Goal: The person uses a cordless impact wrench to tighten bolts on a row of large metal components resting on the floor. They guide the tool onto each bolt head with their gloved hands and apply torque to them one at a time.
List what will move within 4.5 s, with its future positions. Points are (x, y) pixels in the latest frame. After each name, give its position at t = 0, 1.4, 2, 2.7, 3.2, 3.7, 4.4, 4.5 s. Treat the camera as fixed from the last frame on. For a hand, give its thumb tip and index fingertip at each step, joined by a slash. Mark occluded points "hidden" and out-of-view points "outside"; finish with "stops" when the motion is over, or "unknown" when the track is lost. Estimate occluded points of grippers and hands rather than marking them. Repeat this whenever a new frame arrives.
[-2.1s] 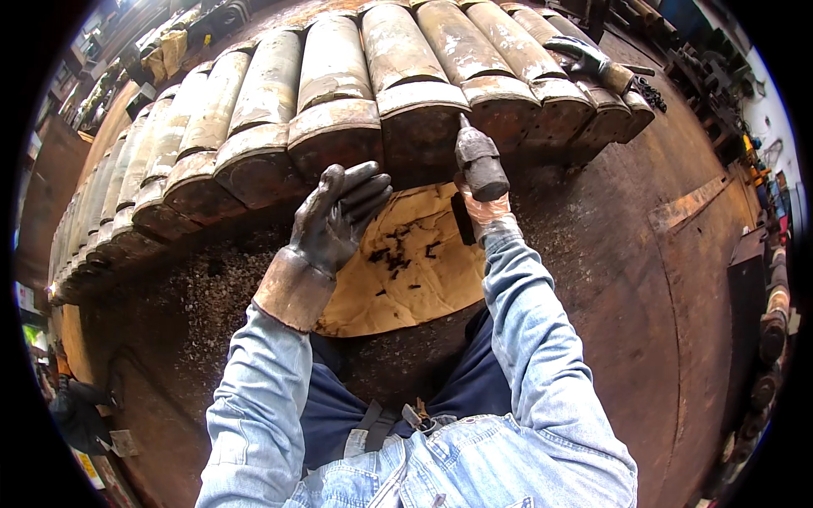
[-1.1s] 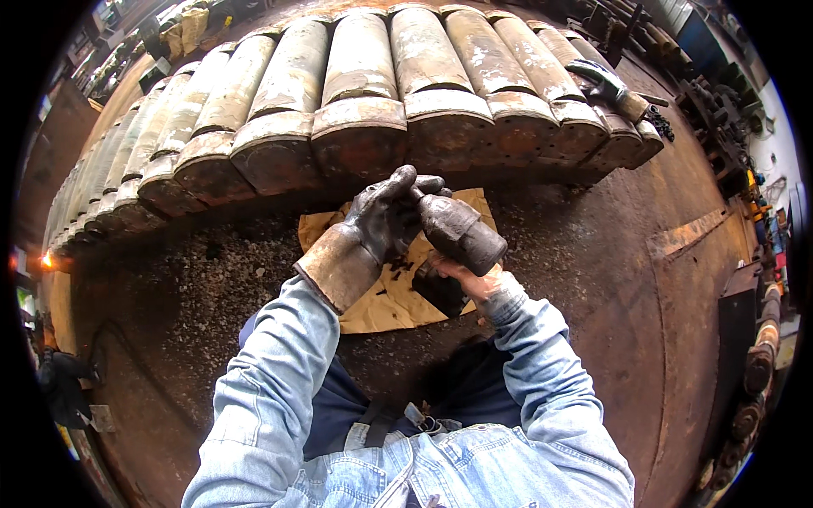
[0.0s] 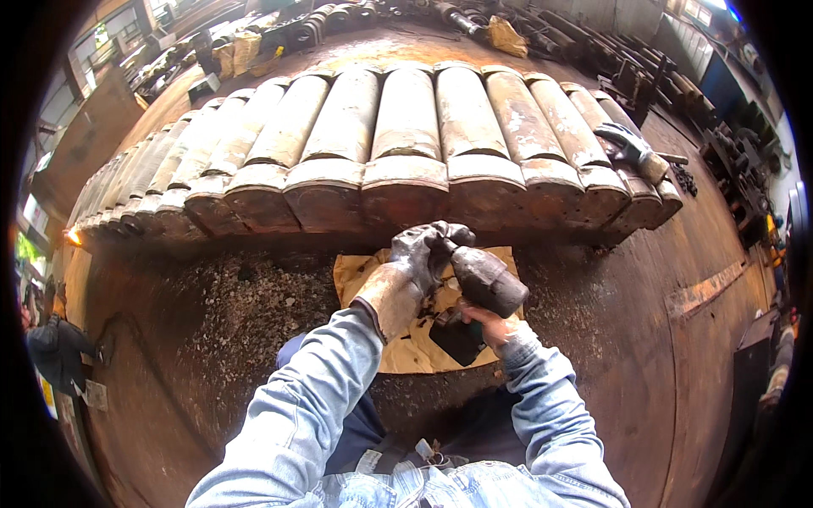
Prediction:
cordless impact wrench: (485, 284) (529, 258) (520, 259) (509, 260) (522, 261) (501, 257) (522, 266) (516, 270)
left hand: (448, 240)/(455, 238) (438, 254)/(437, 251) (436, 267)/(431, 250) (440, 278)/(436, 264) (449, 279)/(449, 267) (447, 275)/(447, 265) (442, 229)/(450, 244) (445, 227)/(452, 245)
right hand: (464, 309)/(463, 299) (499, 263)/(498, 267) (498, 264)/(506, 255) (491, 264)/(495, 257) (489, 262)/(499, 247) (497, 258)/(500, 251) (499, 279)/(503, 276) (493, 283)/(496, 277)

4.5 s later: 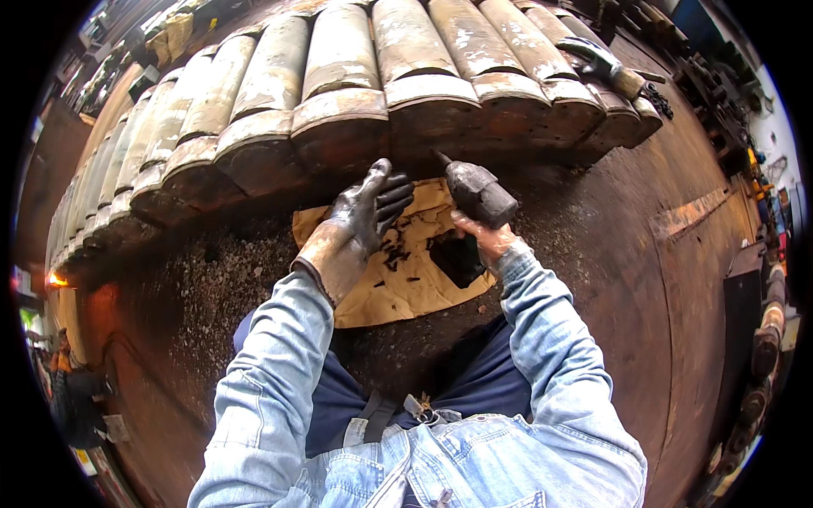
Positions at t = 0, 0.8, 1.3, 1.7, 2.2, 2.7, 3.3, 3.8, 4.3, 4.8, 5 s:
cordless impact wrench: (478, 198) (447, 219) (445, 216) (444, 215) (444, 214) (437, 215) (447, 210) (461, 191) (458, 191) (440, 195) (439, 198)
left hand: (386, 161)/(400, 179) (391, 170)/(409, 168) (389, 167)/(403, 169) (385, 188)/(404, 173) (382, 163)/(392, 164) (385, 178)/(393, 174) (374, 168)/(377, 173) (383, 198)/(371, 189) (382, 196)/(375, 184) (375, 206)/(368, 193) (377, 209)/(371, 195)
right hand: (452, 216)/(456, 208) (428, 247)/(422, 220) (424, 249)/(417, 226) (423, 249)/(417, 225) (426, 246)/(419, 222) (426, 246)/(419, 223) (424, 234)/(420, 217) (440, 207)/(440, 209) (433, 201)/(428, 198) (431, 212)/(432, 209) (435, 204)/(435, 199)

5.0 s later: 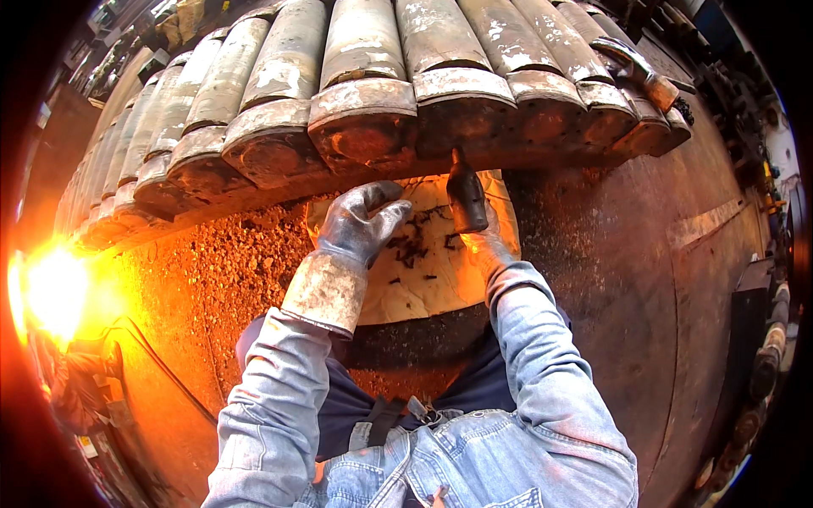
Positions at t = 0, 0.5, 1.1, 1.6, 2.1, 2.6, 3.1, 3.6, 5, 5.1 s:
cordless impact wrench: (465, 197) (456, 195) (483, 205) (458, 239) (456, 236) (460, 227) (471, 197) (462, 188) (447, 190) (447, 189)
left hand: (403, 210)/(397, 194) (407, 201)/(404, 191) (405, 180)/(402, 180) (410, 168)/(432, 187) (404, 166)/(423, 159) (399, 172)/(414, 159) (386, 180)/(391, 174) (399, 182)/(394, 172) (376, 190)/(374, 173) (376, 194)/(376, 174)
right hand: (461, 202)/(460, 197) (464, 206)/(476, 190) (458, 208)/(456, 172) (436, 263)/(433, 214) (433, 267)/(431, 217) (438, 254)/(437, 230) (442, 216)/(445, 209) (433, 203)/(436, 207) (444, 197)/(450, 180) (444, 199)/(449, 181)

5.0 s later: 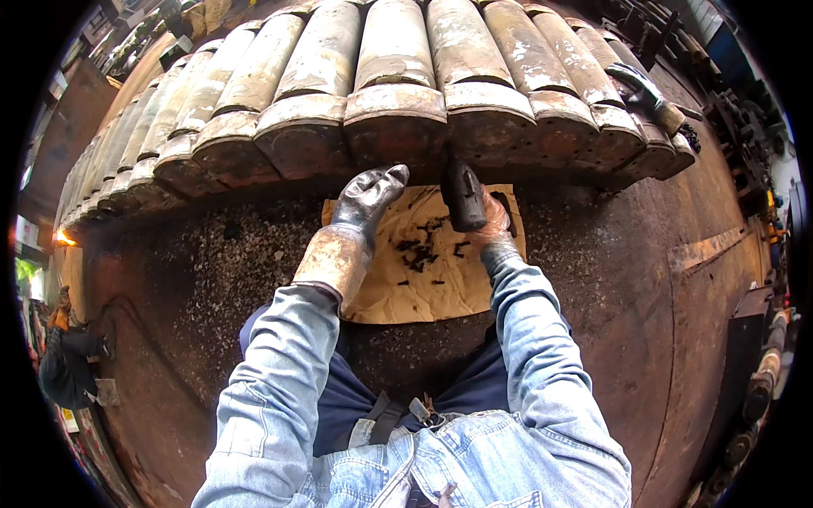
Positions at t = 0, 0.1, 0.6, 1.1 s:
cordless impact wrench: (462, 197) (462, 196) (486, 215) (473, 237)
left hand: (398, 190)/(397, 174) (397, 194)/(398, 176) (415, 166)/(418, 173) (418, 167)/(440, 172)
right hand: (459, 204)/(466, 188) (459, 205)/(465, 189) (459, 226)/(468, 192) (445, 264)/(443, 246)

